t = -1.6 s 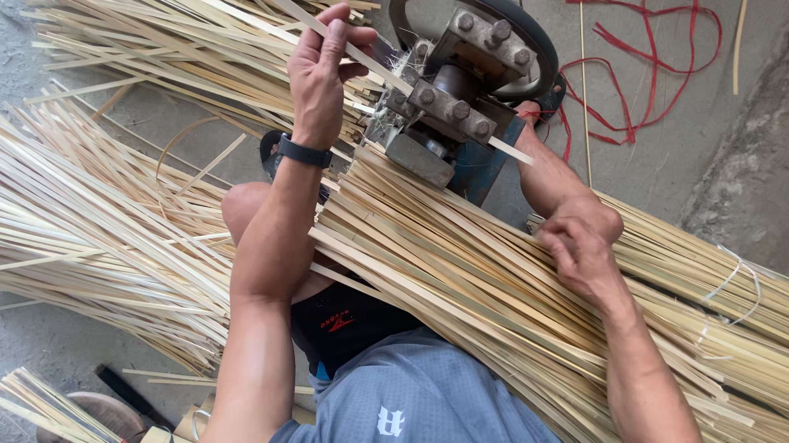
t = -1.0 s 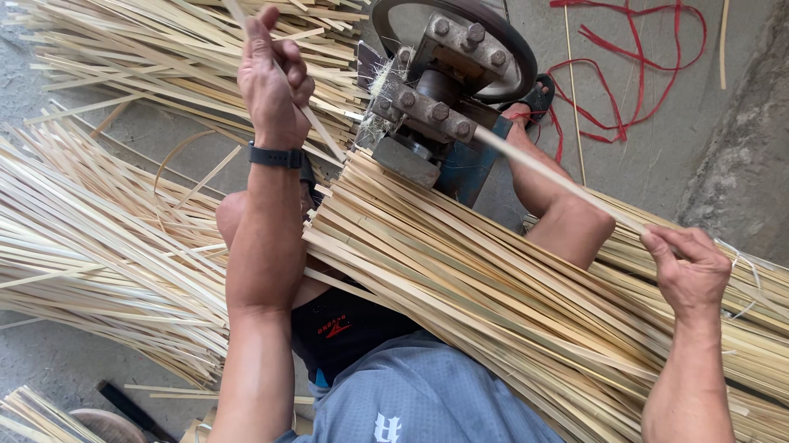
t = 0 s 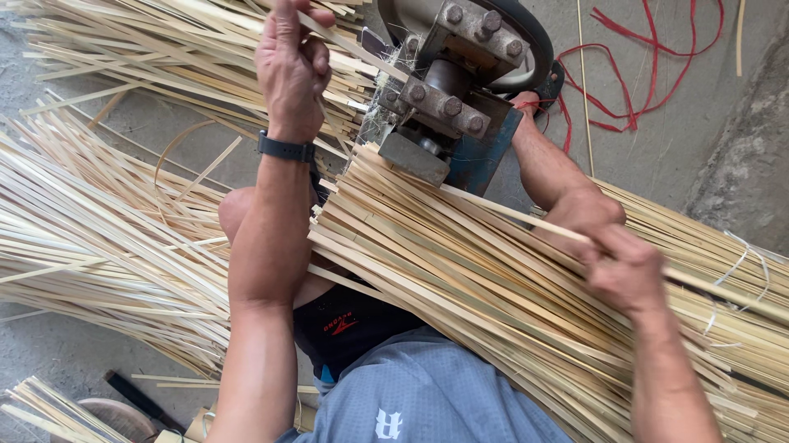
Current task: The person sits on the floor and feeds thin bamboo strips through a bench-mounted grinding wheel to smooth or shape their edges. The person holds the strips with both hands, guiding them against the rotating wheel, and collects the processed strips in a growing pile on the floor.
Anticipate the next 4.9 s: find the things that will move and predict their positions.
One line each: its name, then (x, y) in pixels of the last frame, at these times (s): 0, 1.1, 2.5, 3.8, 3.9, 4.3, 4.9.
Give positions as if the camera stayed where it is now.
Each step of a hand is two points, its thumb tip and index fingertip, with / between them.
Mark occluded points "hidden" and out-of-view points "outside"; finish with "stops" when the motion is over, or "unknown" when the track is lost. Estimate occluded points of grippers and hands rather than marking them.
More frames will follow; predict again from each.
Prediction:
bunch of bamboo strips: (293, 55) (304, 59) (314, 53) (308, 59) (305, 56) (282, 50) (300, 52)
thin bamboo strip: (610, 249) (319, 18) hidden hidden hidden hidden hidden
thin bamboo strip: hidden hidden hidden (409, 80) (378, 59) (288, 27) hidden
thin bamboo strip: hidden hidden hidden hidden hidden (591, 244) (403, 84)
left hand: (276, 9)/(306, 12) (291, 2)/(309, 12) (318, 12)/(333, 23) (316, 13)/(336, 25) (310, 11)/(330, 25) (259, 5)/(289, 8) (310, 14)/(325, 28)
right hand: (582, 245)/(587, 240) (534, 234)/(537, 236) (523, 227)/(520, 226) (513, 238)/(517, 233) (517, 237)/(522, 235) (587, 247)/(589, 240) (525, 211)/(531, 196)

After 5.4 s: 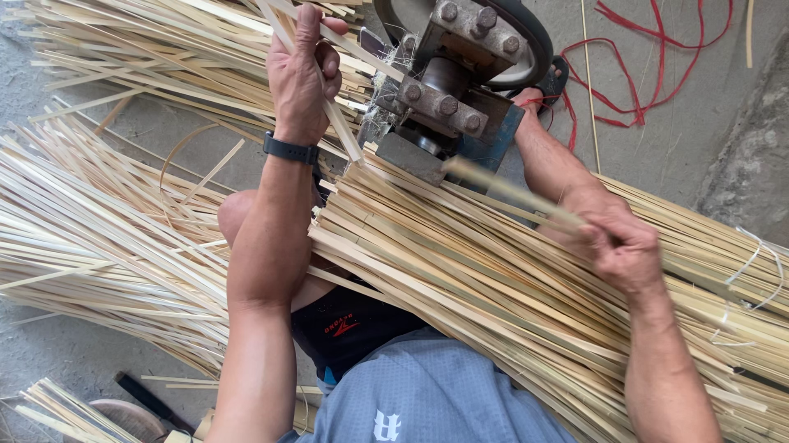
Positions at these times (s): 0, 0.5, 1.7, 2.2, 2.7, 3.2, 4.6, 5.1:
bunch of bamboo strips: (302, 59) (282, 51) (283, 44) (297, 45) (272, 45) (294, 44) (290, 52) (273, 50)
thin bamboo strip: (592, 229) (540, 157) hidden hidden hidden hidden hidden hidden
thin bamboo strip: hidden hidden (503, 139) (337, 35) hidden hidden hidden hidden
thin bamboo strip: hidden hidden hidden (586, 220) (553, 161) (355, 48) hidden hidden
thin bamboo strip: hidden hidden hidden hidden hidden hidden (551, 229) (577, 183)
left hand: (303, 16)/(332, 31) (268, 12)/(288, 17) (277, 10)/(289, 12) (298, 6)/(312, 16) (247, 1)/outside (295, 3)/(304, 8) (287, 4)/(299, 16) (281, 10)/outside
right hand: (585, 227)/(583, 220) (538, 167)/(547, 146) (528, 205)/(542, 181) (591, 214)/(590, 216) (555, 187)/(560, 176) (562, 232)/(569, 224) (553, 234)/(554, 226) (585, 191)/(587, 187)

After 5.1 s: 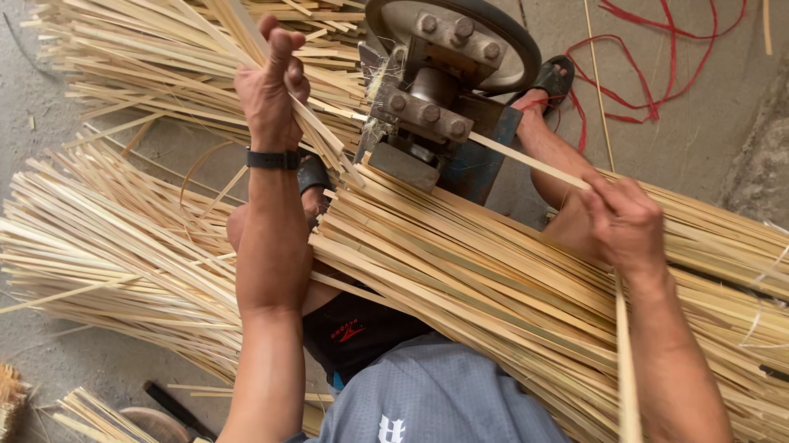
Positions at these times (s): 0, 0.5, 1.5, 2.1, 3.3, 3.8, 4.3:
bunch of bamboo strips: (271, 76) (288, 83) (279, 82) (259, 76) (290, 85) (277, 81) (274, 80)
thin bamboo strip: (579, 183) (379, 96) hidden hidden hidden hidden hidden
thin bamboo strip: (625, 351) (582, 283) (483, 139) hidden hidden hidden hidden
thin bamboo strip: hidden hidden hidden hidden (383, 98) (283, 55) hidden
left hand: (274, 40)/(275, 20) (293, 41)/(295, 30) (279, 39)/(284, 33) (239, 29)/(258, 30) (295, 44)/(297, 34) (271, 39)/(287, 44) (267, 47)/(265, 27)
right hand: (589, 191)/(591, 187) (603, 294)/(593, 272) (512, 222)/(513, 211) (621, 211)/(621, 200) (533, 239)/(532, 232) (567, 241)/(560, 234) (648, 215)/(652, 206)

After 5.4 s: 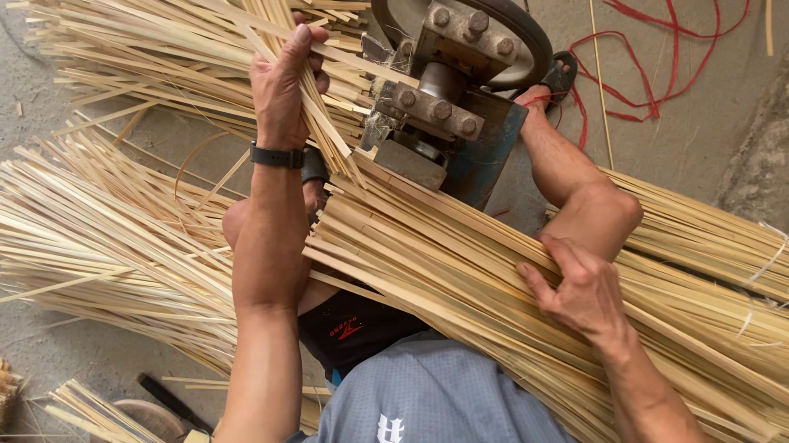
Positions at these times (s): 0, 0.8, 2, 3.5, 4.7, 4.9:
bunch of bamboo strips: (290, 71) (262, 70) (261, 69) (270, 69) (286, 70) (296, 69)
thin bamboo strip: hidden (532, 303) (590, 189) hidden hidden hidden
thin bamboo strip: hidden hidden hidden hidden (415, 94) (337, 53)
left hand: (297, 30)/(299, 16) (269, 36)/(263, 15) (251, 28)/(255, 16) (269, 36)/(267, 19) (300, 34)/(296, 19) (309, 32)/(309, 20)
right hand: (527, 262)/(542, 241) (590, 194)/(605, 178) (600, 194)/(605, 190) (526, 208)/(530, 195) (527, 233)/(524, 226) (525, 236)/(526, 230)

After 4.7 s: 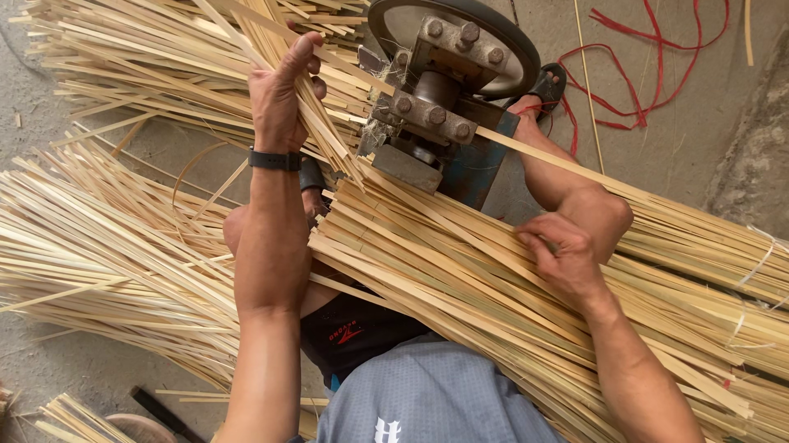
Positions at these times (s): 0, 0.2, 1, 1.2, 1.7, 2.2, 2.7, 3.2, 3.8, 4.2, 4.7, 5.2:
bunch of bamboo strips: (287, 76) (297, 75) (275, 77) (287, 79) (287, 72) (253, 71) (288, 75) (284, 76) (251, 68) (236, 72) (267, 76) (289, 75)
thin bamboo strip: (413, 101) (338, 61) hidden hidden hidden hidden hidden hidden hidden hidden hidden hidden
thin bamboo strip: hidden hidden (543, 169) (481, 136) (296, 48) hidden hidden hidden hidden hidden hidden hidden
thin bamboo strip: hidden hidden hidden hidden hidden (619, 226) (497, 151) (308, 50) hidden hidden hidden hidden
thin bamboo strip: hidden hidden hidden hidden hidden hidden hidden (565, 239) (575, 248) (612, 204) (559, 177) (363, 74)
thin bamboo strip: hidden hidden hidden hidden hidden hidden hidden hidden hidden hidden (565, 254) (601, 230)
left hand: (302, 42)/(298, 28) (310, 40)/(310, 29) (290, 52)/(274, 29) (314, 49)/(292, 24) (287, 36)/(290, 23) (248, 38)/(235, 13) (311, 52)/(298, 30) (296, 43)/(291, 21) (240, 32)/(245, 9) (221, 36)/(224, 14) (286, 51)/(264, 19) (309, 46)/(314, 34)
right hand: (523, 236)/(520, 229) (521, 240)/(522, 233) (548, 190)/(558, 169) (525, 226)/(526, 216) (529, 236)/(534, 216) (622, 231)/(623, 224) (542, 216)/(553, 189) (572, 244)/(569, 237) (582, 256)/(583, 249) (622, 209)/(623, 203) (575, 199)/(584, 177) (600, 230)/(600, 217)

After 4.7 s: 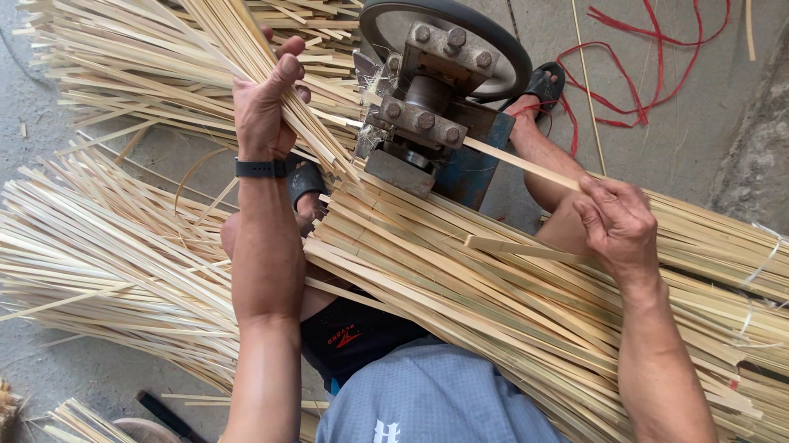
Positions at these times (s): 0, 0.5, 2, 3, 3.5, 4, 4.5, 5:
bunch of bamboo strips: (269, 84) (290, 82) (256, 81) (283, 80) (243, 82) (278, 79) (256, 85) (269, 79)
thin bamboo strip: (561, 180) (362, 80) hidden hidden hidden hidden hidden hidden
thin bamboo strip: (567, 257) (604, 233) hidden hidden hidden hidden hidden hidden
thin bamboo strip: hidden hidden (621, 230) (298, 62) hidden hidden hidden hidden
thin bamboo strip: hidden hidden hidden (601, 241) (562, 181) (357, 86) hidden hidden
thin bamboo strip: hidden hidden hidden hidden hidden hidden (606, 208) (404, 110)
left hand: (287, 60)/(265, 28) (309, 54)/(314, 42) (245, 44)/(263, 49) (298, 52)/(306, 49) (234, 47)/(241, 42) (293, 48)/(296, 42) (249, 44)/(265, 47) (287, 52)/(284, 39)
right hand: (577, 202)/(585, 179) (602, 233)/(602, 220) (633, 239)/(641, 232) (614, 238)/(625, 239) (579, 205)/(590, 190) (554, 245)/(556, 236) (616, 209)/(625, 210) (533, 246)/(532, 236)

